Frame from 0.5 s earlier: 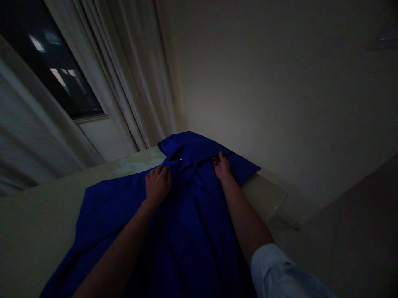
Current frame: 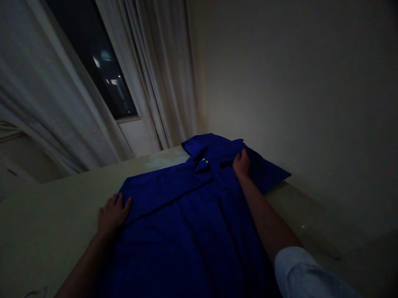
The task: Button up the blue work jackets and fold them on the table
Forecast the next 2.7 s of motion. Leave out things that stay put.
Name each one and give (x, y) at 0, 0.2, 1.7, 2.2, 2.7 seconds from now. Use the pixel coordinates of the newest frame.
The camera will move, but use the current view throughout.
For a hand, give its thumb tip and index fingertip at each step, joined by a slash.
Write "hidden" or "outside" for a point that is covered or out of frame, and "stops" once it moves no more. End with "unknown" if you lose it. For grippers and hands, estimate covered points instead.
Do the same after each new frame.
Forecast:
blue work jacket: (183, 228) (181, 228) (176, 263) (180, 253) (152, 207)
right hand: (235, 155)/(233, 151) (201, 180)/(190, 179) (222, 195)/(222, 187) (289, 259)/(285, 235) (233, 140)/(237, 127)

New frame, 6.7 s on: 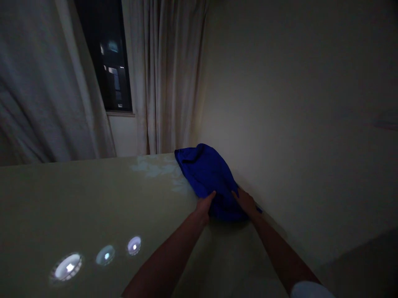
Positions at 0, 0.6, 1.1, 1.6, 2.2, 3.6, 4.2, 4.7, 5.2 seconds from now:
blue work jacket: (211, 178) (134, 243) (112, 229) (72, 167) (75, 167) (151, 208) (155, 205) (147, 207) (136, 280)
blue work jacket: (221, 211) hidden hidden (52, 179) stops
right hand: (232, 192)/(234, 193) (216, 261)/(216, 230) (189, 208)/(184, 192) (104, 185)/(114, 169) (128, 166)/(122, 165) (208, 191)/(210, 189) (204, 196)/(209, 180) (204, 186)/(207, 182) (222, 184)/(212, 182)

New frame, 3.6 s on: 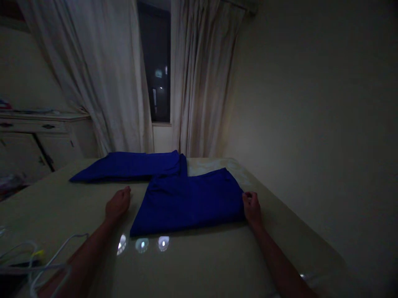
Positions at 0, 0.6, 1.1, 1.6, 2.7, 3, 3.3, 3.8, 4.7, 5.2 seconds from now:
blue work jacket: (190, 201) (195, 197) (188, 198) (186, 250) (186, 250) (186, 250) (186, 251) (193, 248) (200, 244) (195, 236)
left hand: (127, 187)/(129, 191) (170, 170)/(164, 166) unknown
right hand: (241, 193)/(242, 192) (237, 198)/(241, 184) (237, 188)/(240, 185) (257, 187)/(246, 185) (189, 203)/(192, 192) (192, 195)/(192, 190) (194, 200)/(195, 201) (276, 197)/(275, 195) (292, 207)/(314, 212) (287, 206)/(296, 201)

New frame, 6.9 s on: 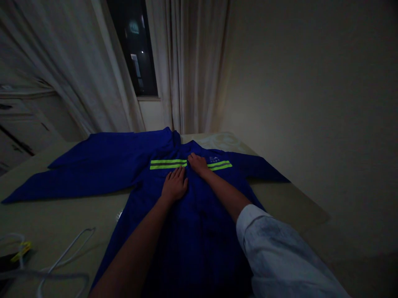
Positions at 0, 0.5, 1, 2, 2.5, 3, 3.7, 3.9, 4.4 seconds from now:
blue work jacket: (183, 215) (183, 221) (189, 224) (181, 213) (189, 215) (183, 218) (190, 218) (193, 218) (188, 223)
left hand: (186, 179)/(185, 169) (188, 178)/(185, 170) (186, 182)/(189, 173) (181, 263)/(183, 235) unknown
right hand: (190, 160)/(189, 161) (196, 201)/(199, 202) outside (195, 151)/(199, 144) (203, 170)/(199, 162) (269, 166)/(281, 169) (269, 166)/(270, 173) (267, 164)/(270, 168) (225, 184)/(211, 176)

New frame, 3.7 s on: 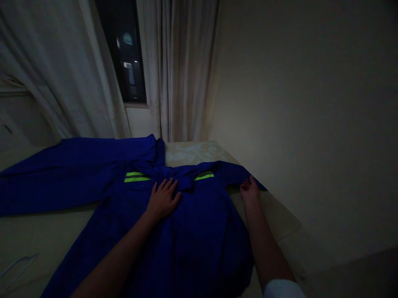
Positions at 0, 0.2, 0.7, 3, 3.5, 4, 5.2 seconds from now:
blue work jacket: (168, 232) (171, 231) (164, 238) (162, 228) (162, 230) (158, 232) (158, 232)
left hand: (180, 193)/(178, 182) (178, 191)/(178, 183) (127, 175)/(148, 170) (135, 167)/(133, 162) (153, 178)/(148, 175) (141, 180)/(130, 177) unknown
right hand: (248, 174)/(249, 180) (246, 172)/(249, 175) (206, 193)/(191, 184) (204, 192)/(205, 178) (208, 182)/(217, 166) (205, 186)/(209, 170) (253, 285)/(252, 272)

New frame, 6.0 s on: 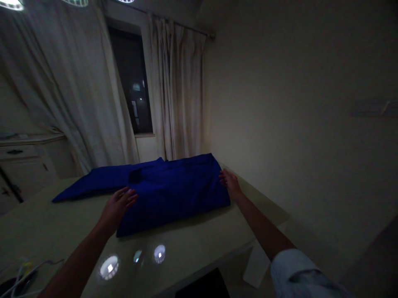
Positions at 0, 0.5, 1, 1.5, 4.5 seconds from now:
blue work jacket: (177, 195) (180, 203) (226, 221) (223, 176) (221, 171)
left hand: (131, 188)/(130, 186) (158, 245)/(156, 235) (176, 240)/(180, 236) (162, 231)/(165, 229) (87, 232)/(102, 232)
right hand: (224, 167)/(218, 172) (226, 193)/(223, 194) (197, 221)/(200, 204) (203, 178)/(199, 173) (245, 187)/(240, 186)

